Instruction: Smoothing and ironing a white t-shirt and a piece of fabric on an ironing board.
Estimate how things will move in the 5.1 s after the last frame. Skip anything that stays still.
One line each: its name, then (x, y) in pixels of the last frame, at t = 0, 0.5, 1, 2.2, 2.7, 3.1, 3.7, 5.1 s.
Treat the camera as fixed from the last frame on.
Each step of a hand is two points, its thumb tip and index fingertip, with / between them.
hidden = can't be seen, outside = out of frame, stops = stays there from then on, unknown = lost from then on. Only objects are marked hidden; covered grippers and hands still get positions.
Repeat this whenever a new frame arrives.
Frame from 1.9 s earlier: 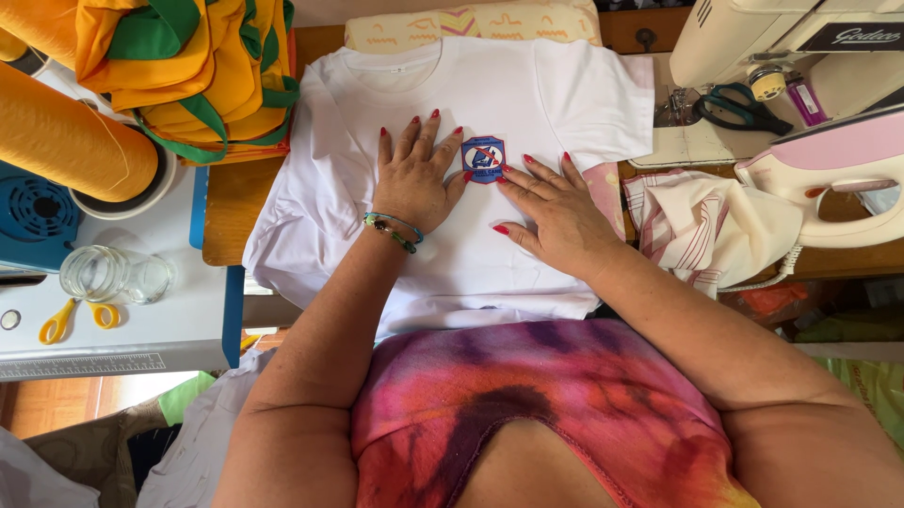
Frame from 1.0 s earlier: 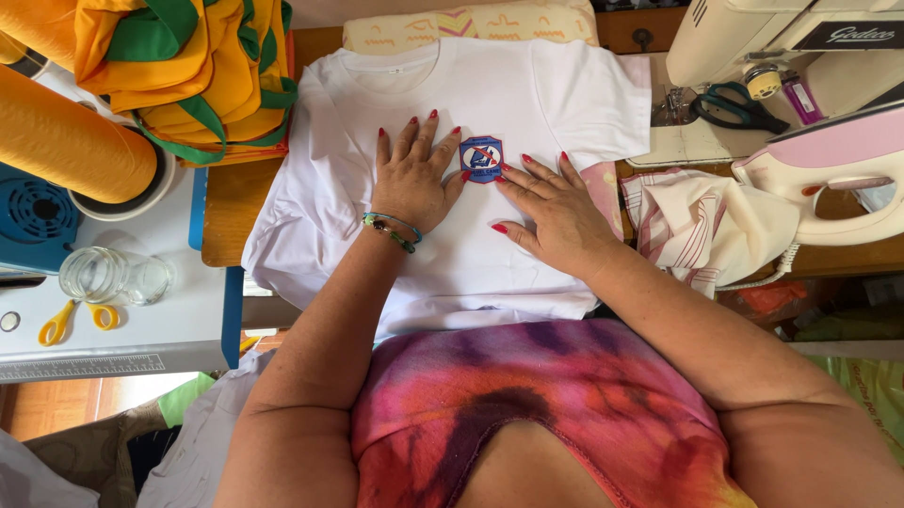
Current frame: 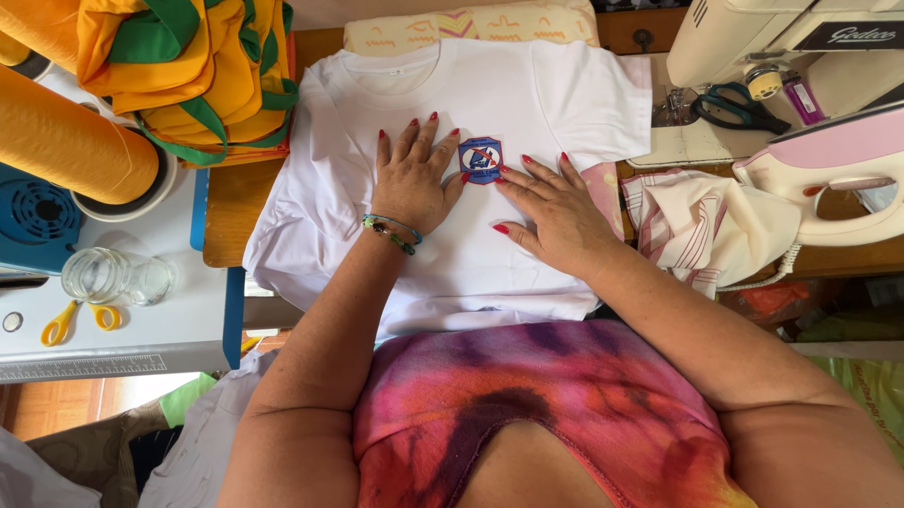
white cloth with red striped border: (705, 229) (705, 229) (705, 229) (755, 279) (846, 336) (755, 380) (586, 321) outside
left hand: (462, 175)/(457, 133) (462, 175)/(456, 132) (461, 172)/(455, 132) (647, 338)/(679, 268) (825, 410)/(864, 330) outside outside (194, 21)/(229, 24)
right hand: (498, 226)/(497, 183) (498, 226)/(497, 181) (500, 224)/(501, 179) (855, 253)/(871, 243) outside outside (861, 349)/(850, 292) (648, 58)/(648, 36)

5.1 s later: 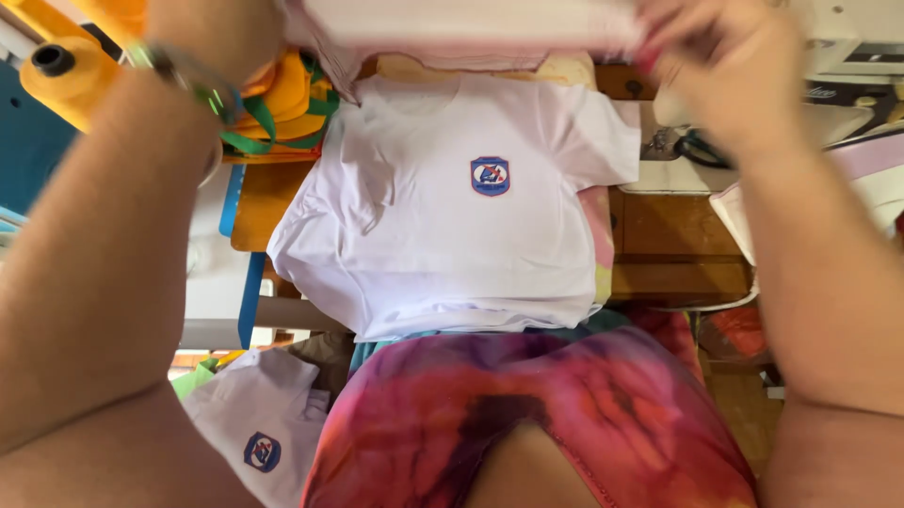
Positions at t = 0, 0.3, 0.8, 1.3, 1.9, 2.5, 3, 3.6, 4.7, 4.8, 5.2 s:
white cloth with red striped border: (459, 31) (415, 114) (419, 142) (409, 145) (407, 134) stops
white and pink iron: (864, 190) (864, 190) (864, 190) (864, 190) (775, 171) (465, 156) (481, 176) (479, 159) (473, 158) (477, 160) (483, 195)
left hand: (266, 37)/(293, 42) (346, 158)/(343, 175) (395, 225)/(394, 219) (507, 266)/(510, 224) (420, 207)/(430, 168) (399, 208)/(392, 151) (399, 190)/(392, 145) (406, 189)/(400, 151) (414, 188)/(397, 153) stops
right hand: (636, 93)/(637, 74) (564, 197)/(562, 188) (583, 265)/(578, 251) (806, 279)/(850, 269) (770, 222)/(805, 211) (443, 135)/(492, 120) (458, 164)/(503, 149) (449, 137)/(489, 123) (445, 138)/(490, 120) (451, 138)/(495, 121) (452, 175)/(502, 160)

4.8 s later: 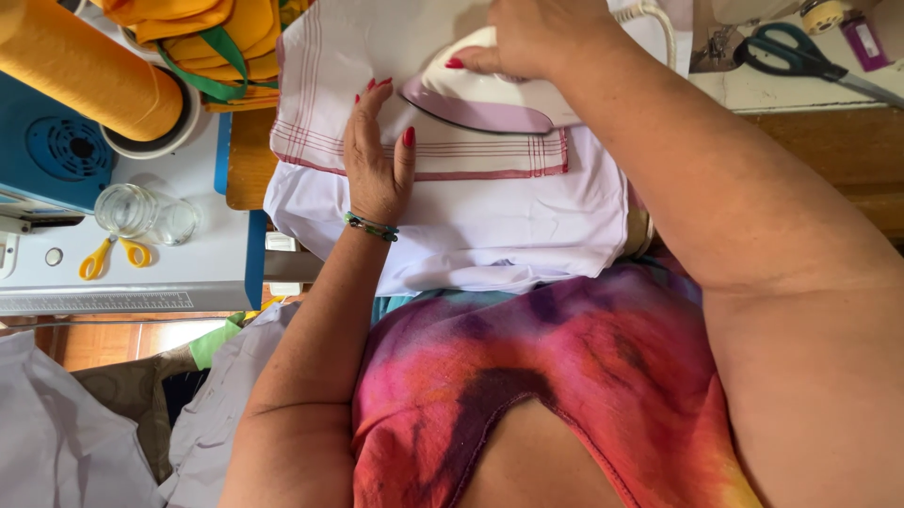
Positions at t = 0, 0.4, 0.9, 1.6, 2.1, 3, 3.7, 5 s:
white and pink iron: (484, 92) (493, 134) (477, 88) (485, 129) (491, 86) (475, 86) (482, 78) (491, 91)
right hand: (453, 66)/(507, 41) (456, 112)/(516, 90) (445, 63)/(500, 36) (448, 111)/(506, 79) (463, 63)/(514, 35) (437, 58)/(506, 54) (451, 46)/(513, 31) (466, 66)/(514, 46)

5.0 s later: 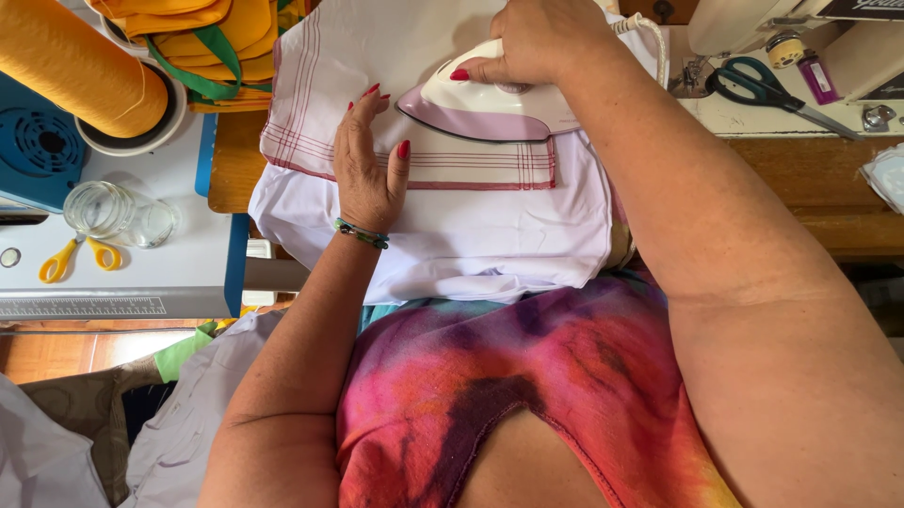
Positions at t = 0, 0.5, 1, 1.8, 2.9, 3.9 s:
white and pink iron: (483, 103) (484, 105) (484, 107) (485, 115) (488, 125) (485, 127)
right hand: (462, 77)/(507, 61) (457, 79)/(511, 61) (455, 84)/(512, 66) (454, 91)/(518, 79) (458, 103)/(511, 88) (454, 103)/(513, 81)

